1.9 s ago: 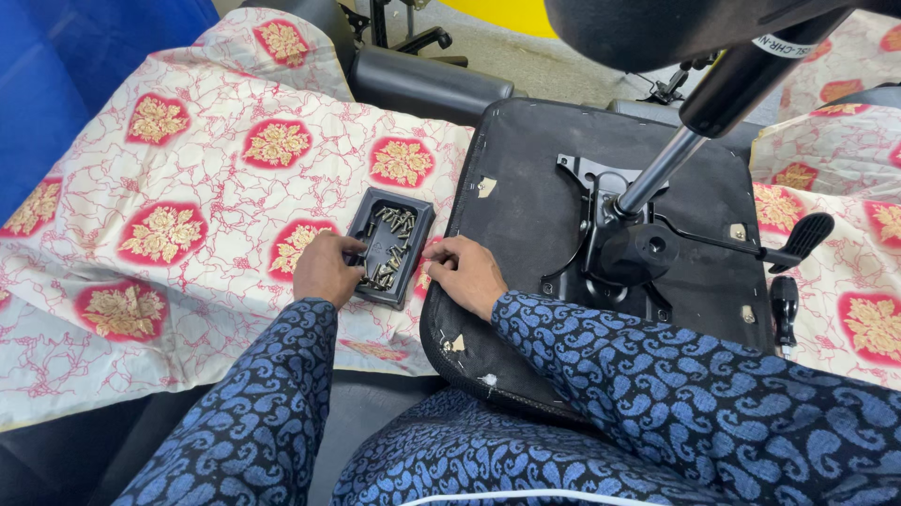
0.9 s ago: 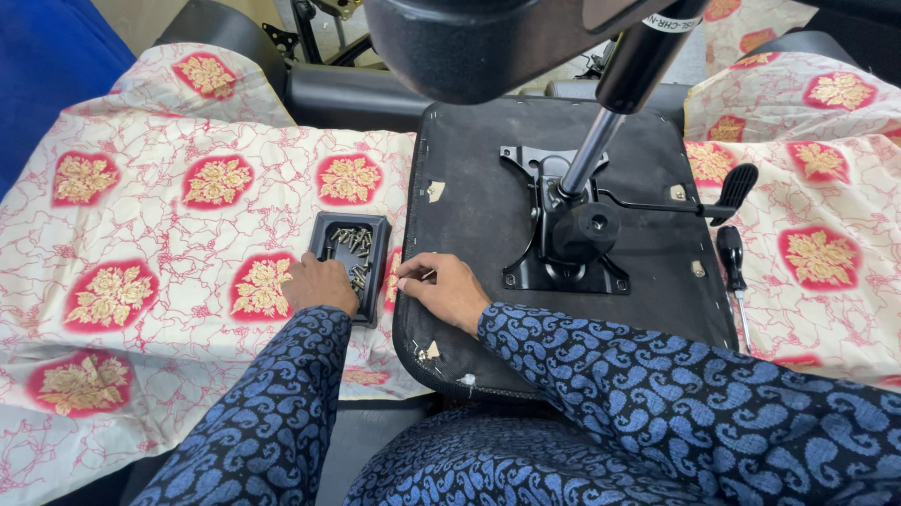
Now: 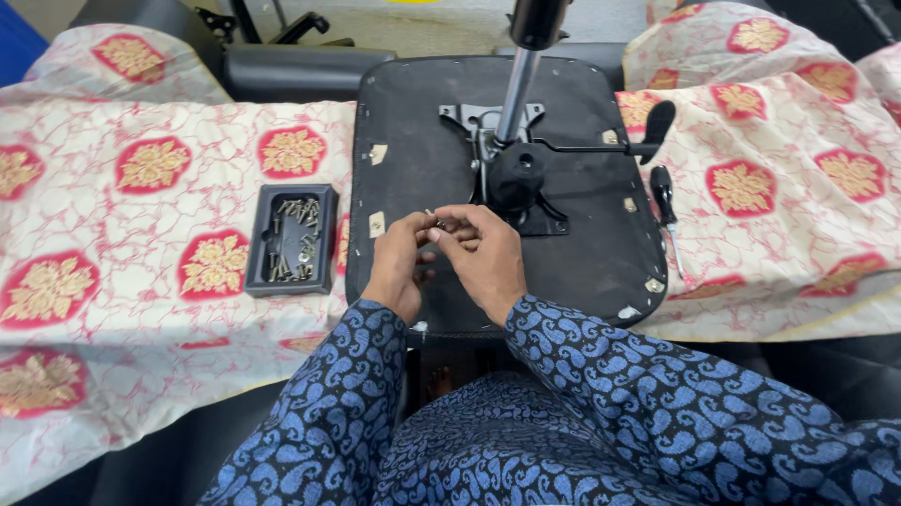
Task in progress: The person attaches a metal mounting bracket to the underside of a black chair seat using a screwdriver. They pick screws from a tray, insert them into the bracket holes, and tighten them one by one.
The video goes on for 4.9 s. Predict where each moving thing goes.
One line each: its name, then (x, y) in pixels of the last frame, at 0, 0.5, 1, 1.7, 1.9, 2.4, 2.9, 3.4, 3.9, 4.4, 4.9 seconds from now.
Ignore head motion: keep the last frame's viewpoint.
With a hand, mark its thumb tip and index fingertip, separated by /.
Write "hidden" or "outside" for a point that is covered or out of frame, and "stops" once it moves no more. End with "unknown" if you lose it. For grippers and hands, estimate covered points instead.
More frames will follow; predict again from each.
black-handled screwdriver: (666, 207) (666, 207) (666, 207) (681, 192) (684, 192) (725, 165) (658, 127) (654, 129) (638, 123) (640, 116) (639, 132)
metal screw: (435, 221) (578, 227) (571, 221) (579, 212) stops
left hand: (429, 217)/(439, 226) (528, 249)/(524, 242) (570, 240)/(563, 224) (582, 219)/(571, 218) stops
right hand: (435, 234)/(438, 214) (579, 227)/(581, 220) (575, 222)/(583, 220) (680, 200)/(707, 198) (673, 210)/(690, 213) (718, 169)/(815, 133) (642, 148)/(732, 72) (631, 158)/(717, 76) (638, 125)/(671, 77) (646, 110)/(664, 64) (640, 122)/(656, 76)

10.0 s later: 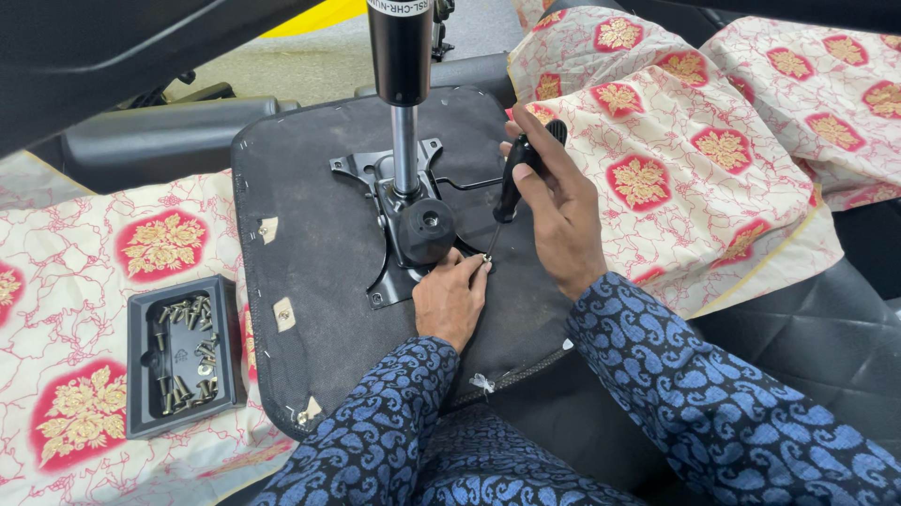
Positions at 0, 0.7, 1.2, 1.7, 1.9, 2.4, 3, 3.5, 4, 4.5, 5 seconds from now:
right hand: (520, 173)/(522, 116) (516, 171)/(521, 123) (531, 172)/(537, 122) (538, 164)/(546, 112) (519, 172)/(529, 138) (512, 168)/(518, 139) (508, 165)/(513, 134) (515, 170)/(521, 138) (509, 169)/(516, 135) (518, 169)/(529, 138) (513, 166)/(520, 139)

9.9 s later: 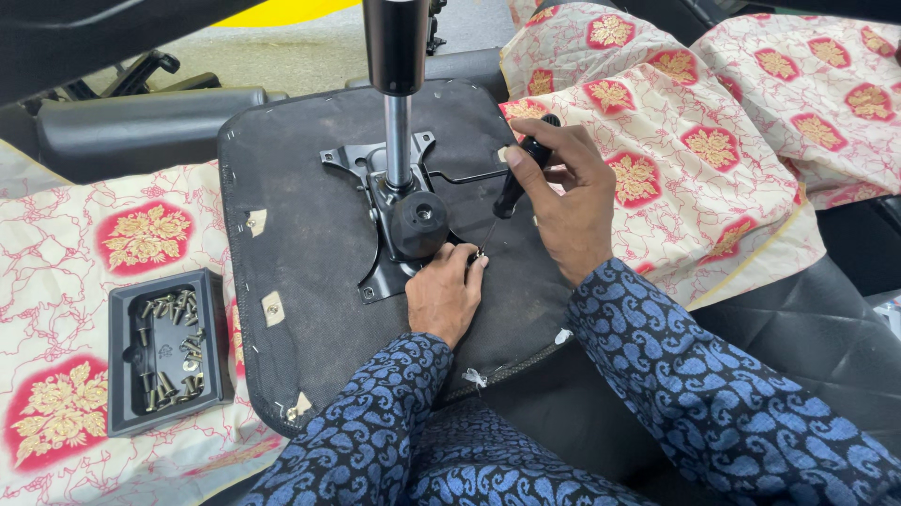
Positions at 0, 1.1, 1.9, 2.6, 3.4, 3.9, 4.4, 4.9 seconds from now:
right hand: (510, 158)/(515, 126) (522, 154)/(525, 122) (532, 144)/(521, 108) (544, 142)/(540, 98) (528, 153)/(533, 137) (537, 152)/(544, 129) (521, 157)/(524, 125) (532, 160)/(543, 118)

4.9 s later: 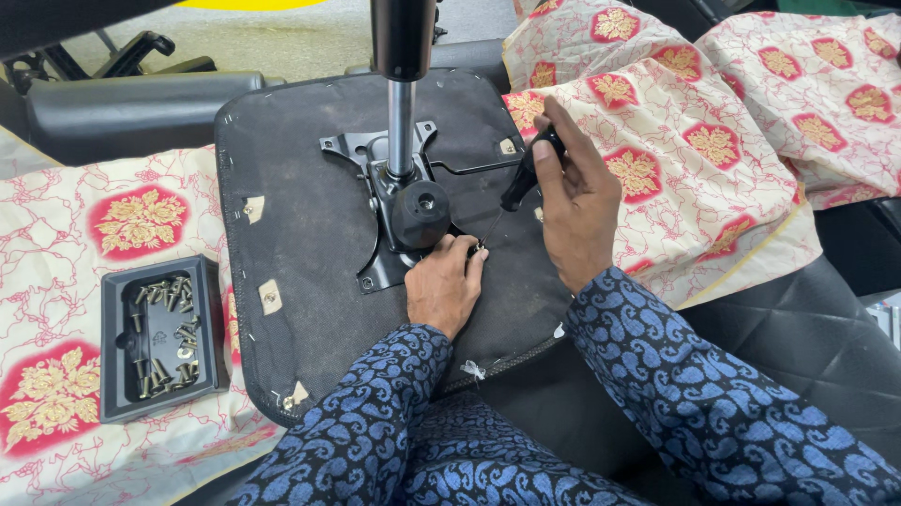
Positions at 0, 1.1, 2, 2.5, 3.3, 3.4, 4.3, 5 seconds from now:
right hand: (540, 151)/(552, 108) (571, 143)/(567, 100) (539, 155)/(546, 134) (536, 152)/(543, 131) (551, 142)/(539, 103) (545, 146)/(546, 105) (543, 142)/(536, 115) (571, 158)/(563, 113)

